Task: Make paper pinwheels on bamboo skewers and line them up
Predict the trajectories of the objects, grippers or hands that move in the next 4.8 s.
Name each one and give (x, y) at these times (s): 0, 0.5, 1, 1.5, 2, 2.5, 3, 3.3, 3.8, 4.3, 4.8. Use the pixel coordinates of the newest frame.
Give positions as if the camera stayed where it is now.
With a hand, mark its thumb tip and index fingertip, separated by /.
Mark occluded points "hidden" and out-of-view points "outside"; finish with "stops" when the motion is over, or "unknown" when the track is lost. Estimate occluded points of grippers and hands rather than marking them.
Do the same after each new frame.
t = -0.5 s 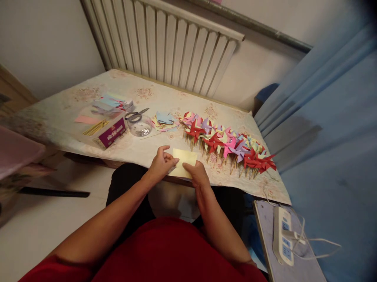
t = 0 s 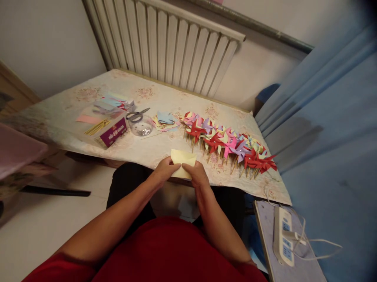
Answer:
pale yellow paper square: (182, 161) (182, 161) (179, 161) (179, 161) (180, 161) (180, 161) (180, 161) (180, 161) (180, 161) (180, 161) (183, 173)
left hand: (183, 165)/(182, 161) (181, 164)/(180, 160) (180, 162)/(180, 157) (181, 162)/(182, 157) (182, 164)/(182, 160) (182, 165)/(182, 161) (182, 165)/(182, 162) (182, 165)/(182, 162) (182, 165)/(182, 162) (182, 165)/(182, 162) (181, 177)/(185, 174)
right hand: (182, 164)/(182, 160) (185, 163)/(183, 161) (190, 168)/(187, 167) (187, 170)/(182, 169) (184, 170)/(182, 172) (183, 168)/(184, 171) (184, 167)/(185, 170) (183, 168)/(185, 170) (183, 168)/(184, 170) (188, 165)/(189, 167) (186, 171)/(185, 171)

